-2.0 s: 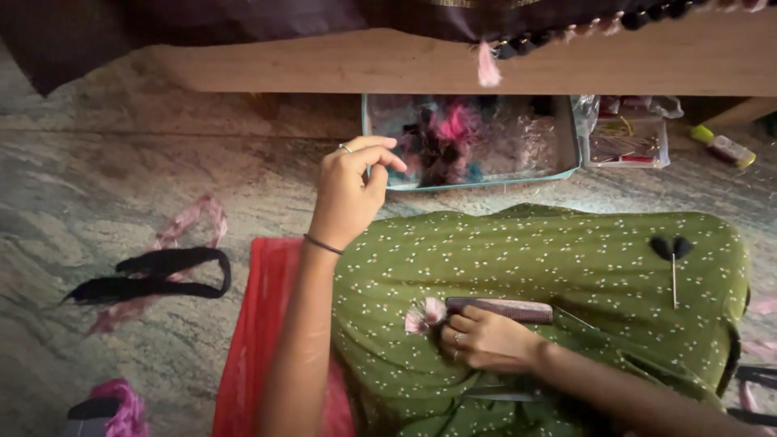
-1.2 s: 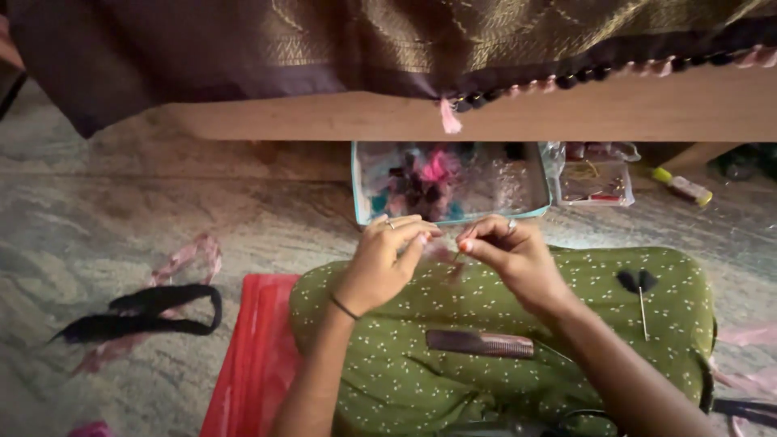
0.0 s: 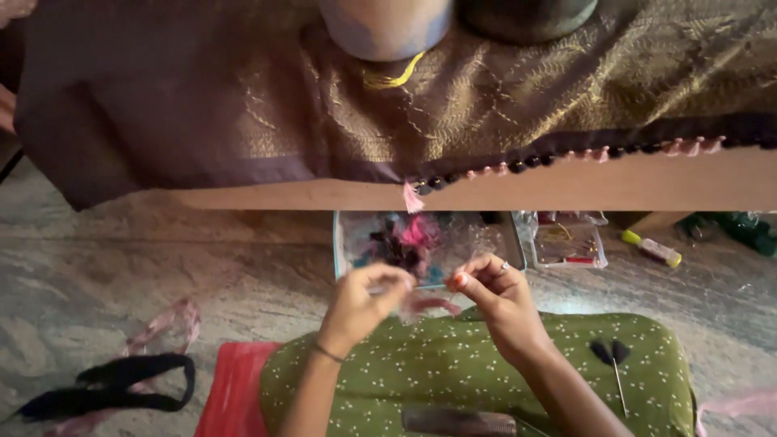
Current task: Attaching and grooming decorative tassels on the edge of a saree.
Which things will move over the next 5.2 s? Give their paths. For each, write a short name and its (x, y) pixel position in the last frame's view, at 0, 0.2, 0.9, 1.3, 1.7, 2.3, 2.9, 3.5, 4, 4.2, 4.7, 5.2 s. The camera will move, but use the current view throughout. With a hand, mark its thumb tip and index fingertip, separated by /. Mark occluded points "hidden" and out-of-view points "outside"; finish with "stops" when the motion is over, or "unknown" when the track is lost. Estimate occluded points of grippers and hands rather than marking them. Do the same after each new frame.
short pink thread bundle: (427, 305) (468, 316) (450, 281) (469, 298) (484, 349) outside hidden hidden hidden hidden (419, 432) (419, 432)
small pink tassel: (413, 198) (413, 198) (401, 215) (417, 211) (391, 232) hidden hidden hidden hidden hidden hidden hidden
long pink thread skein: (741, 404) (741, 404) (741, 404) (741, 404) (741, 404) (741, 404) (741, 404) outside outside outside (635, 242) (399, 321)
left hand: (406, 281)/(409, 277) (377, 189)/(375, 190) (406, 197)/(405, 215) (401, 202)/(412, 205) (384, 226)/(392, 224) (355, 250)/(349, 249) (330, 248)/(328, 247) (407, 254)/(403, 252) outside (765, 324)/(760, 324) (532, 223)/(549, 225) (226, 331)/(238, 334)
right hand: (461, 279)/(461, 280) (464, 284)/(465, 286) (461, 275)/(457, 277) (475, 299)/(473, 299) (492, 380)/(491, 373) outside (692, 389)/(686, 382) (706, 405)/(708, 406) outside outside (666, 291)/(648, 293) (545, 315)/(537, 317)

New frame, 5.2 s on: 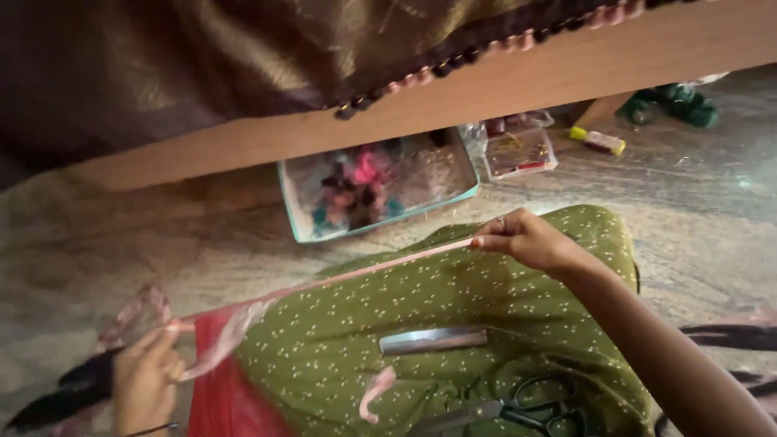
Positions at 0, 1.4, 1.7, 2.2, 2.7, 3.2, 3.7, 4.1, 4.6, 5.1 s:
long pink thread skein: (328, 282) (515, 210) (455, 243) (449, 252) (463, 248) (508, 252) (488, 258) (490, 257) (486, 258) (481, 260)
brown comb: (433, 340) (433, 340) (433, 340) (422, 333) (505, 239) (709, 213) (622, 241) (645, 217) (641, 214) (613, 234)
black tassel with gold tie: (542, 251) (542, 251) (557, 232) (414, 355) stops
left hand: (169, 327)/(184, 327) (390, 299)/(376, 283) (344, 275)/(347, 270) (340, 283)/(339, 273) (351, 285)/(349, 275) (394, 284)/(395, 271) (355, 293)/(360, 280) (357, 298)/(360, 283) (349, 299)/(354, 288) (351, 302)/(354, 290)
right hand: (478, 245)/(473, 249) (666, 169)/(672, 157) (559, 271)/(573, 262) (470, 328)/(458, 310) (548, 270)/(535, 246) (695, 236)/(692, 244) (635, 243)/(635, 243) (630, 248)/(638, 250) (631, 249)/(635, 239) (618, 261)/(612, 244)

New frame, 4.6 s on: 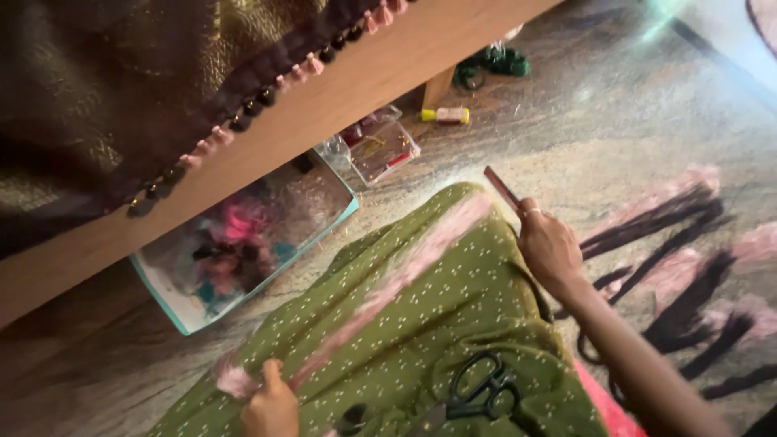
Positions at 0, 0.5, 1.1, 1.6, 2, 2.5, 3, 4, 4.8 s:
long pink thread skein: (395, 282) (388, 287) (393, 285) (385, 281) (390, 286) (388, 288) (389, 286) (399, 287) (351, 321)
brown comb: (506, 194) (487, 226) (513, 191) (440, 255) (490, 216) (438, 260) (485, 218) (460, 326) (460, 326)
left hand: (275, 379)/(277, 364) (276, 384)/(276, 368) (282, 382)/(281, 367) (282, 382)/(281, 368) (281, 385)/(282, 372) (286, 383)/(286, 370) (282, 385)/(283, 373) (261, 422)/(256, 408) outside/(175, 426)
right hand: (511, 226)/(512, 215) (502, 246)/(492, 231) (521, 217)/(522, 206) (473, 277)/(439, 254) (515, 238)/(494, 226) (471, 282)/(452, 260) (520, 240)/(505, 223) (341, 387)/(330, 375) (461, 235)/(457, 236)

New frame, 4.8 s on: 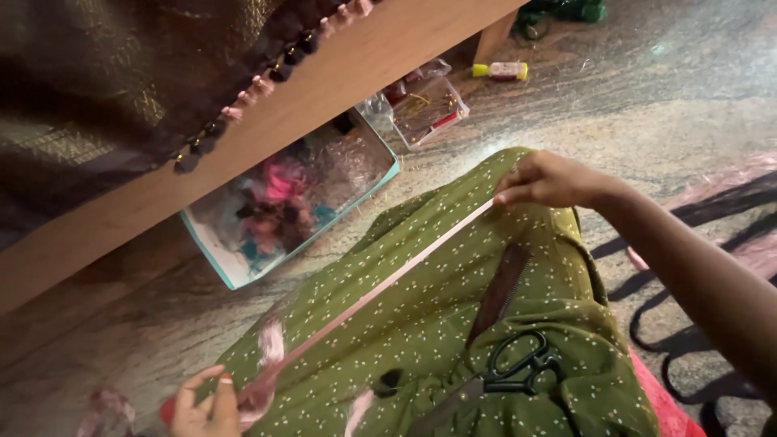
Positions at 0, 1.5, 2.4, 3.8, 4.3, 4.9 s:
long pink thread skein: (382, 285) (374, 314) (389, 304) (357, 315) (332, 334) (415, 255)
left hand: (226, 382)/(218, 370) (267, 362)/(263, 354) (235, 379)/(230, 370) (204, 399)/(200, 393) (192, 401)/(186, 389) (300, 318)/(298, 310)
right hand: (501, 202)/(496, 202) (371, 316)/(346, 300) (498, 251)/(497, 244) (467, 241)/(460, 225) (388, 285)/(368, 269) (553, 164)/(550, 164)

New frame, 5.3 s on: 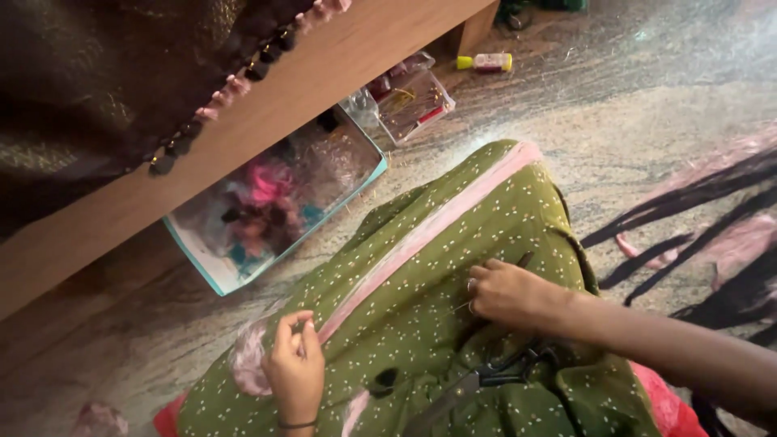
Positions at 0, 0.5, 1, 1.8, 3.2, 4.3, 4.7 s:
long pink thread skein: (413, 243) (420, 254) (415, 260) (420, 252) (413, 248) (409, 259) (362, 303)
brown comb: (500, 291) (541, 157) (526, 184) (403, 295) (541, 154) (528, 175) (511, 276)
left hand: (309, 325)/(308, 316) (313, 331)/(313, 321) (316, 333)/(317, 321) (317, 333)/(317, 319) (311, 335)/(312, 324) (300, 348)/(304, 335) (261, 352)/(256, 340)
right hand: (490, 304)/(495, 300) (545, 204)/(548, 206) (551, 177)/(548, 176) (449, 291)/(427, 275) (551, 177)/(552, 175) (550, 201)/(546, 197) (370, 321)/(355, 291)

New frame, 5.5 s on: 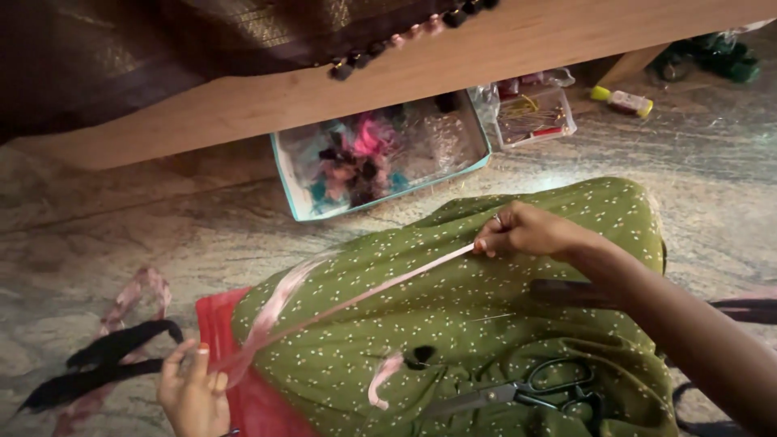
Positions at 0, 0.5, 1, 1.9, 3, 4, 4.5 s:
long pink thread skein: (346, 302) (340, 313) (347, 331) (319, 336) (283, 345) (281, 309) (275, 330)
black-handled scissors: (520, 392) (520, 392) (520, 392) (528, 361) (472, 289) (414, 232) hidden
left hand: (204, 350)/(193, 344) (187, 370)/(176, 371) (471, 261)/(463, 252) (437, 268)/(435, 256) (348, 202)/(351, 204) (345, 188)/(345, 198) (336, 191)/(336, 193)
right hand: (480, 246)/(478, 251) (466, 250)/(465, 254) (470, 273)/(459, 276) (544, 361)/(548, 361) (495, 329)/(506, 312) (430, 239)/(447, 270) unknown

